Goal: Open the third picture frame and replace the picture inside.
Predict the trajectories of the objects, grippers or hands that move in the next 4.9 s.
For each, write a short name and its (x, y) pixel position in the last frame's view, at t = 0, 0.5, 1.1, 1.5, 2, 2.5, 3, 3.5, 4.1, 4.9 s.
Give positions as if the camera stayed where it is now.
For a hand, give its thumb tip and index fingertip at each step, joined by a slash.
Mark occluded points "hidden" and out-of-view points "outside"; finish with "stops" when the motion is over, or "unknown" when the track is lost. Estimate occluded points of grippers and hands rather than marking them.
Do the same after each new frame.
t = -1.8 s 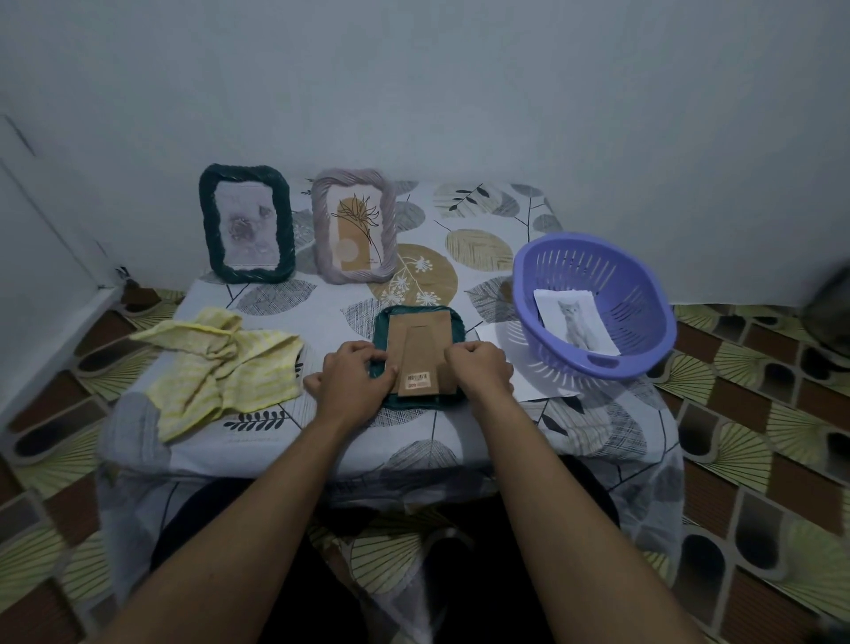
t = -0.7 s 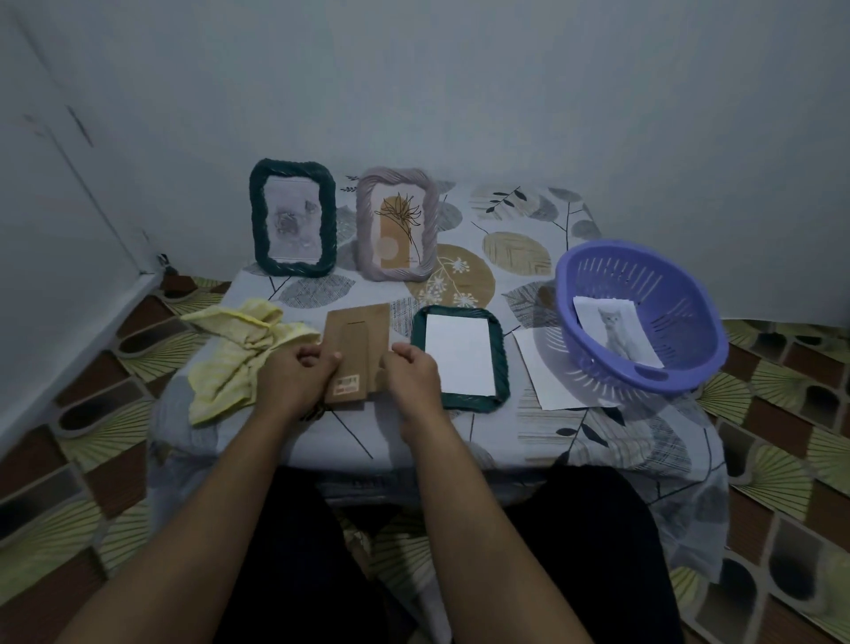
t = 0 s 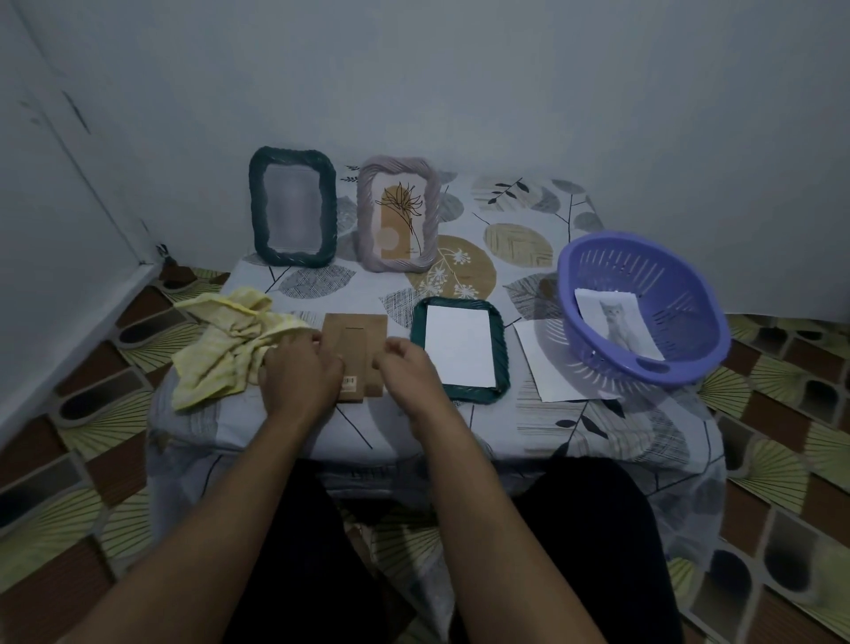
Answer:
white-backed picture sheet: (460, 345) (460, 345) (459, 345) (474, 334) (536, 344) (584, 364) (591, 376) stops
cat picture with white back: (618, 325) (618, 325) (618, 325) (618, 325) (618, 325) (618, 325) (618, 325) (613, 311) (611, 308) (609, 284)
left hand: (334, 356)/(324, 342) (433, 350)/(429, 339) (455, 343)/(433, 320) (456, 328)/(458, 294) (510, 336)/(492, 302) (547, 336)/(525, 323) (547, 319)/(545, 317) (568, 315)/(557, 311) stops
right hand: (378, 359)/(375, 344) (494, 355)/(482, 332) (483, 358)/(488, 336) (493, 350)/(487, 328) (578, 324)/(587, 294) (577, 318)/(579, 310) (586, 305)/(582, 325) (598, 336)/(612, 334) (605, 333)/(616, 327) (621, 301)/(624, 304)

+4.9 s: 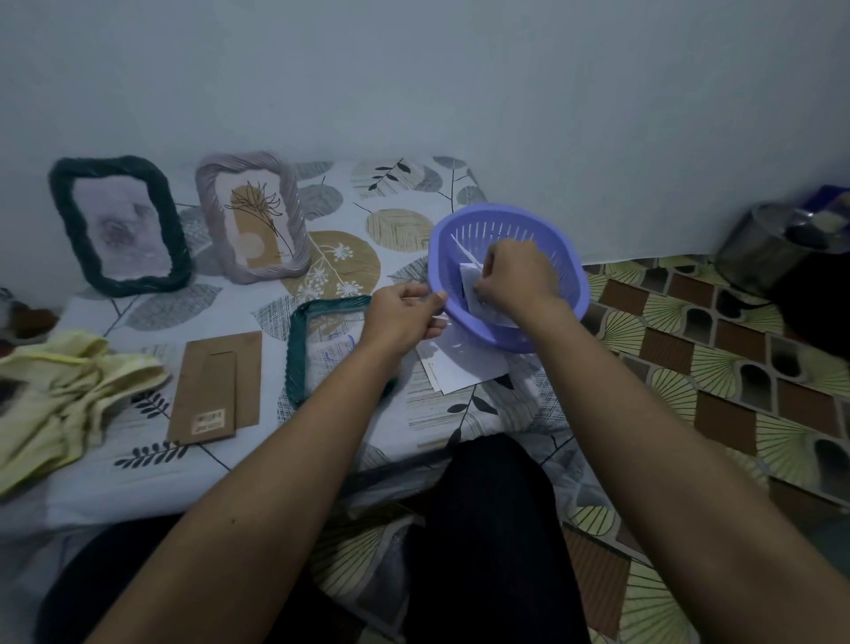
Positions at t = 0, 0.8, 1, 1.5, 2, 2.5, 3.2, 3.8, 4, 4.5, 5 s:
brown cardboard frame backing: (216, 385) (216, 385) (216, 385) (216, 385) (216, 385) (216, 385) (216, 385) (216, 385) (216, 385) (217, 385) (239, 355)
cat picture with white back: (473, 260) (298, 298) (301, 312) (335, 340) (337, 351) stops
left hand: (441, 294)/(434, 295) (318, 341)/(333, 342) (299, 343)/(296, 346) (327, 357)/(305, 365) (328, 368)/(302, 370) (325, 365)/(302, 355) (323, 369)/(304, 358) (246, 365)/(249, 355) (216, 394)/(200, 383) (192, 402)/(181, 402) (212, 371)/(196, 359)
right hand: (490, 275)/(494, 278) (345, 303)/(350, 298) (350, 320)/(364, 306) (370, 360)/(383, 352) (368, 379)/(387, 352) (372, 375)/(380, 343) (370, 375)/(380, 342) (281, 355)/(276, 330) (233, 383)/(233, 354) (197, 403)/(207, 370) (257, 355)/(262, 334)

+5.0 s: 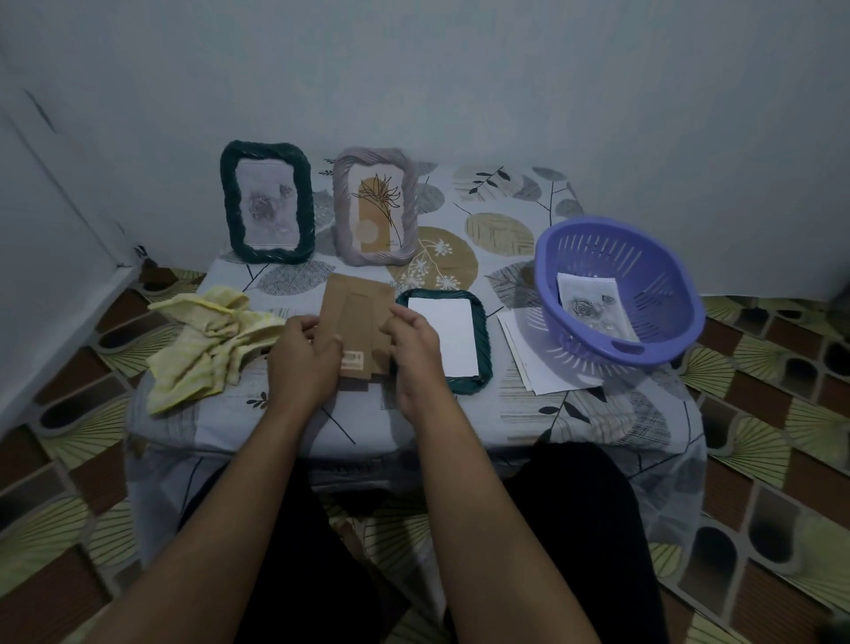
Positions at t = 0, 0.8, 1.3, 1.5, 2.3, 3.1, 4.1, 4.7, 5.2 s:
brown cardboard frame backing: (355, 327) (450, 319) (444, 326) (443, 328) (416, 317) (367, 321) (348, 331) stops
left hand: (336, 336)/(322, 324) (434, 328)/(414, 318) (426, 330)/(408, 323) (427, 331)/(408, 326) (399, 325)/(379, 315) (356, 336)/(335, 330) (344, 346)/(334, 326) (424, 340)/(402, 330) (427, 347)/(404, 330)
right hand: (377, 327)/(382, 310) (479, 326)/(469, 320) (480, 328)/(469, 323) (481, 326)/(474, 321) (451, 325)/(437, 329) (401, 317)/(397, 309) (407, 328)/(394, 313) (476, 345)/(477, 338) (478, 358)/(479, 340)

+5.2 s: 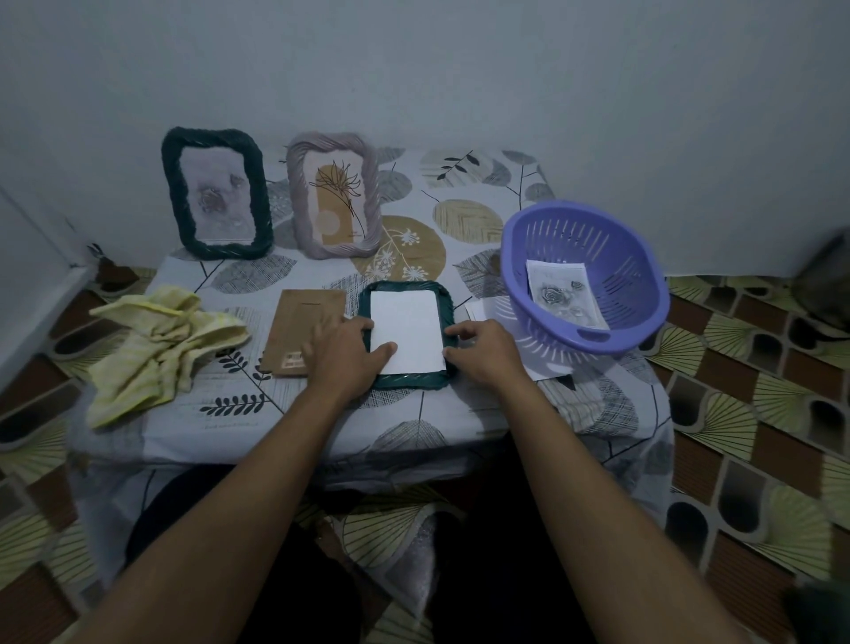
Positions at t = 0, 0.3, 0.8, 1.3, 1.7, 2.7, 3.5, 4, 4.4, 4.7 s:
brown cardboard frame backing: (304, 332) (304, 332) (304, 332) (304, 332) (304, 331) (388, 286) (409, 323) (408, 329) stops
left hand: (393, 342)/(370, 325) (393, 344)/(372, 325) (392, 343)/(371, 325) (344, 318)/(333, 317) (274, 346)/(264, 365) (351, 310)/(347, 299) (383, 331)/(372, 333) (385, 338)/(376, 340) (382, 343)/(373, 343) (388, 339)/(374, 328)
right hand: (446, 351)/(447, 333) (437, 351)/(445, 333) (437, 347)/(444, 332) (410, 318)/(405, 312) (293, 328)/(295, 326) (425, 289)/(420, 287) (442, 329)/(445, 325) stops

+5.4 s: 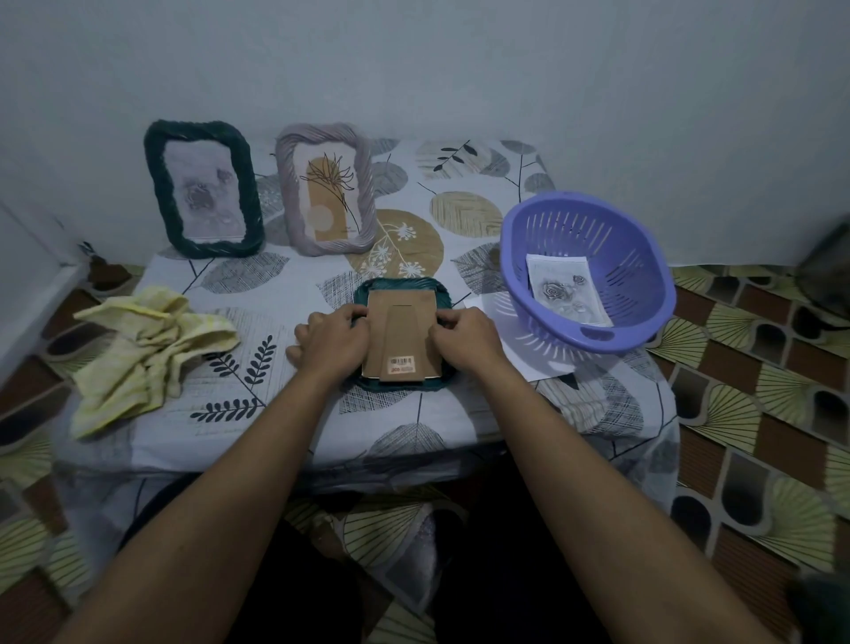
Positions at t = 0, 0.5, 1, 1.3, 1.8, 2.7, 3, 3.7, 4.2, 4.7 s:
left hand: (358, 317)/(365, 307) (354, 356)/(362, 364) (374, 362)/(361, 361) (369, 359)/(361, 345) (368, 321)/(364, 311) (365, 301)/(359, 287) (376, 286)/(372, 277) (371, 287)/(372, 273) (377, 287)/(378, 277) (376, 297)/(375, 284)
right hand: (437, 329)/(433, 332) (447, 354)/(442, 359) (433, 364)/(440, 354) (416, 332)/(423, 310) (389, 320)/(399, 291) stops

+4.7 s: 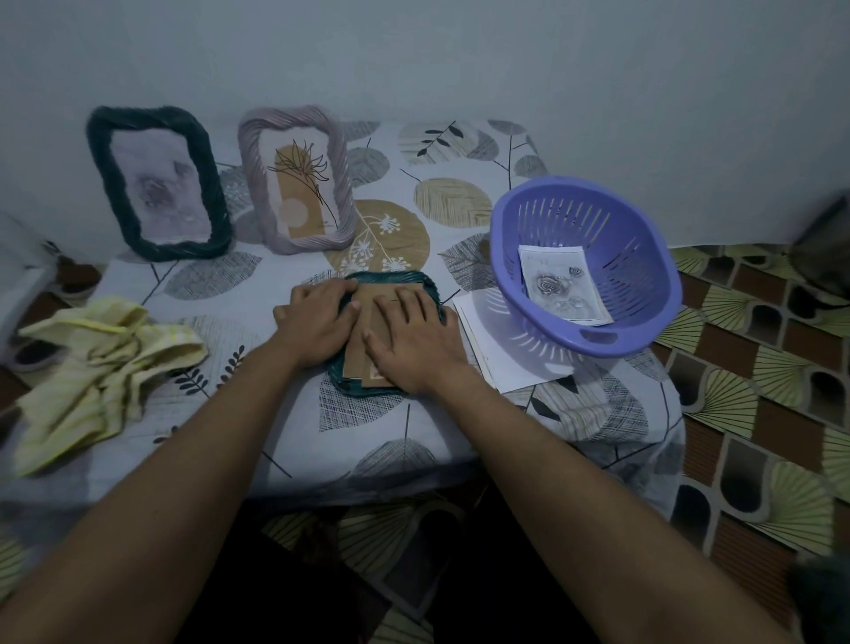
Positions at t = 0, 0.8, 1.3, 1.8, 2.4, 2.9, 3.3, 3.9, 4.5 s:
left hand: (357, 299)/(356, 283) (369, 355)/(336, 306) (369, 354)/(337, 307) (369, 354)/(335, 306) (369, 355)/(335, 307) (370, 356)/(335, 304) (342, 356)/(343, 333) (349, 387)/(353, 363) (352, 386)/(349, 373)
right hand: (368, 328)/(382, 293) (386, 307)/(377, 294) (427, 297)/(436, 283) (425, 297)/(428, 296) (421, 292)/(418, 292) (403, 323)/(414, 289) (402, 324)/(404, 297) stops

